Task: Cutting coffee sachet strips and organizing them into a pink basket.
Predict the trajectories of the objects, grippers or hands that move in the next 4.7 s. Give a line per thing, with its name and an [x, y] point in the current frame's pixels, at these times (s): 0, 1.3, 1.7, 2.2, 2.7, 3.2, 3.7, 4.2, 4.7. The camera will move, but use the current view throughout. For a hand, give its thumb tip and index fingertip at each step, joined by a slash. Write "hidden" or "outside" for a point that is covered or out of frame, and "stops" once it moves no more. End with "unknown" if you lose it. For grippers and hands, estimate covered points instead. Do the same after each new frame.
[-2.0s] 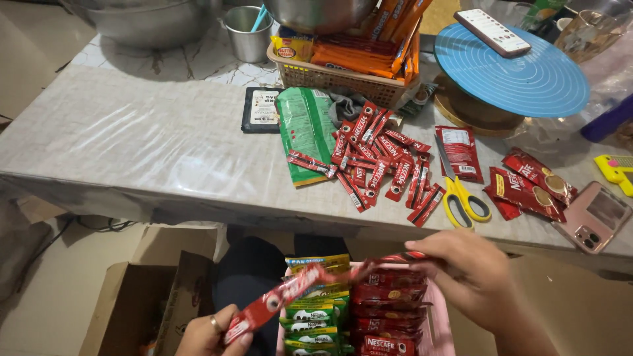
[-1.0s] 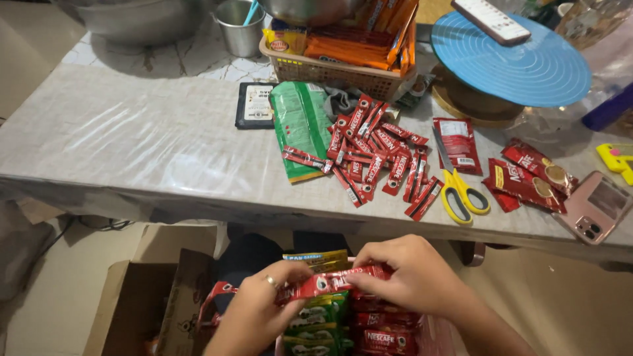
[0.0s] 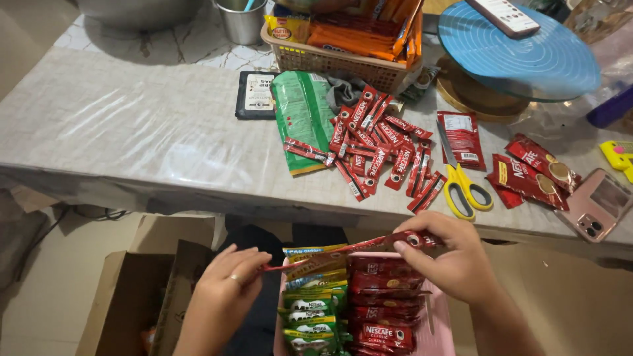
long strip of red Nescafe sachets: [331, 253] [285, 268] [315, 248] [321, 240] [286, 296] [296, 264] [307, 248] [332, 260] [339, 210]
left hand: [262, 276]/[265, 258] [221, 265]/[229, 260] [238, 270]/[247, 271] [252, 265]/[263, 282] [238, 239]/[241, 247] [216, 271]/[225, 284] [215, 274]/[223, 284] [301, 279]/[301, 250] [331, 242]/[342, 225]
right hand: [399, 249]/[401, 239] [384, 291]/[378, 281] [405, 239]/[407, 225] [410, 219]/[412, 209] [369, 355]/outside [398, 257]/[383, 246] [402, 220]/[406, 217] [368, 242]/[371, 237] [413, 190]/[425, 173]

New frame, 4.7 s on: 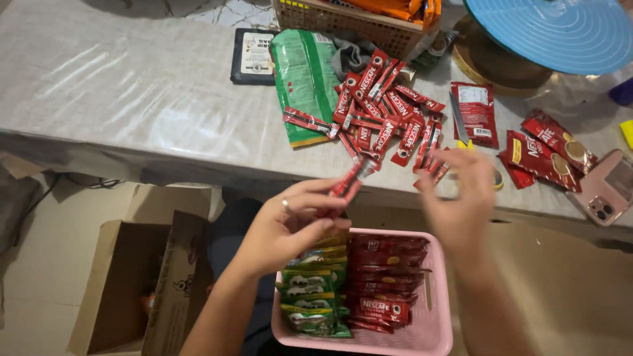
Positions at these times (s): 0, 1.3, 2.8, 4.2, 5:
long strip of red Nescafe sachets: [341, 191] [308, 177] [338, 237] [334, 259] [329, 228]
yellow-handled scissors: [464, 144] [487, 194] [395, 276] [429, 190] [389, 167]
left hand: [330, 225]/[344, 208] [305, 211]/[308, 180] [321, 265]/[346, 211] [328, 266]/[352, 216] [325, 237]/[325, 183]
right hand: [422, 173]/[437, 155] [486, 219]/[503, 197] [424, 319]/[397, 287] [399, 233]/[399, 206] [362, 196]/[369, 167]

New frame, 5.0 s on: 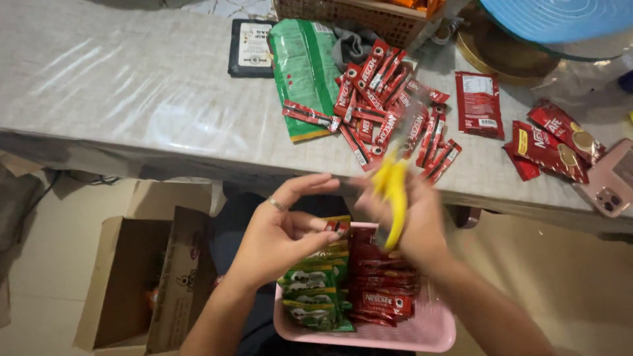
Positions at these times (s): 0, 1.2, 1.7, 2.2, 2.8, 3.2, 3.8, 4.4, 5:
long strip of red Nescafe sachets: [334, 229] [350, 220] [307, 216] [305, 224] [310, 233] [309, 230] [310, 231] [309, 252] [313, 249]
yellow-handled scissors: [396, 166] [409, 165] [423, 247] [396, 265] [389, 265] [391, 262] [394, 263] [450, 173] [467, 96]
single red Nescafe stick sachet: hidden hidden hidden hidden hidden hidden hidden [349, 196] [412, 59]
left hand: [330, 239]/[329, 183] [325, 258]/[353, 224] [312, 233]/[322, 206] [305, 245]/[313, 207] [312, 257]/[321, 222] [308, 252]/[319, 219] [311, 254]/[320, 220] [320, 266]/[335, 225] [322, 258]/[331, 193]
right hand: [368, 196]/[375, 167] [380, 197]/[396, 170] [466, 285]/[407, 247] [420, 307]/[401, 273] [408, 309]/[392, 274] [410, 309]/[394, 271] [409, 302]/[395, 272] [410, 217]/[419, 185] [434, 112]/[455, 100]

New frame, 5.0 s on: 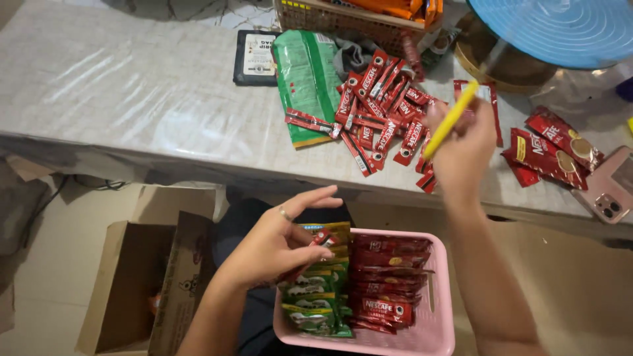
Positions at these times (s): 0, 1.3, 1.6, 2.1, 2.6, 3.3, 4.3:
long strip of red Nescafe sachets: [315, 245] [331, 216] [321, 224] [330, 236] [331, 239] [343, 271] [329, 226]
yellow-handled scissors: [468, 94] [421, 198] [435, 259] [411, 269] [407, 269] [451, 186] [378, 173]
single red Nescafe stick sachet: hidden hidden hidden hidden hidden [391, 209] [377, 92]
left hand: [323, 255]/[332, 190] [325, 237]/[340, 207] [314, 249]/[331, 200] [319, 261]/[342, 213] [324, 264]/[345, 215] [339, 282]/[368, 236] [337, 220]/[322, 143]
right hand: [435, 110]/[456, 98] [430, 226]/[412, 202] [462, 298]/[428, 267] [433, 317]/[414, 279] [425, 306]/[409, 278] [417, 225]/[427, 193] [352, 210]/[367, 188]

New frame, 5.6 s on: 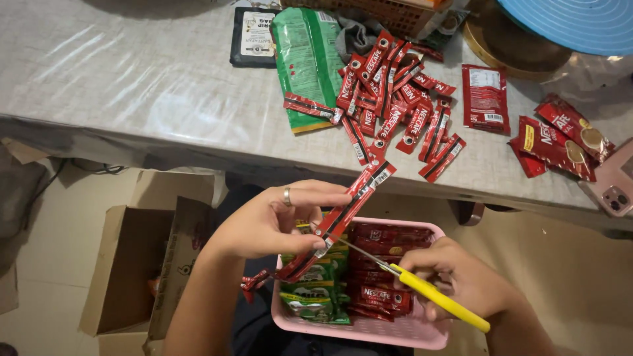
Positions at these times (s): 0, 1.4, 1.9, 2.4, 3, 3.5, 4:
long strip of red Nescafe sachets: [326, 233] [328, 240] [327, 240] [327, 240] [300, 261] [296, 261] [304, 233]
yellow-handled scissors: [399, 272] [392, 271] [391, 271] [391, 272] [414, 275] [436, 135] [403, 149]
single red Nescafe stick sachet: hidden hidden hidden hidden [364, 181] [369, 176] [426, 56]
left hand: [318, 247]/[345, 203] [319, 253]/[349, 208] [319, 254]/[349, 208] [318, 251]/[348, 206] [316, 252]/[343, 203] [323, 255]/[351, 213] [323, 222]/[318, 176]
right hand: [428, 323]/[404, 288] [415, 321]/[394, 288] [412, 322]/[392, 286] [412, 322]/[394, 290] [414, 305]/[405, 278] [403, 163]/[418, 140] [385, 178]/[391, 156]

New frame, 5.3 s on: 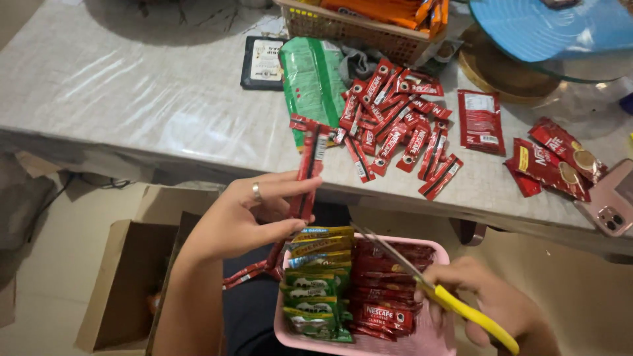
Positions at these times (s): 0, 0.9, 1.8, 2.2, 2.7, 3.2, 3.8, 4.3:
long strip of red Nescafe sachets: [297, 216] [328, 249] [301, 284] [301, 270] [318, 265] [358, 225] [300, 227] [317, 239]
yellow-handled scissors: [433, 290] [387, 283] [401, 178] [489, 127] [393, 204] [431, 180] [402, 269] [380, 278]
single red Nescafe stick sachet: hidden hidden [371, 213] [390, 96] stops
left hand: [298, 226]/[315, 183] [315, 269]/[352, 228] [322, 284]/[364, 247] [324, 262]/[342, 206] [351, 249]/[348, 173] [339, 246]/[338, 236] [296, 235]/[320, 190] [309, 250]/[336, 204]
right hand: [482, 343]/[425, 305] [417, 333]/[400, 300] [385, 214]/[388, 188] [440, 153]/[471, 125] [366, 237]/[374, 210] [392, 213]/[408, 179] [429, 311]/[394, 276] [404, 329]/[382, 287]

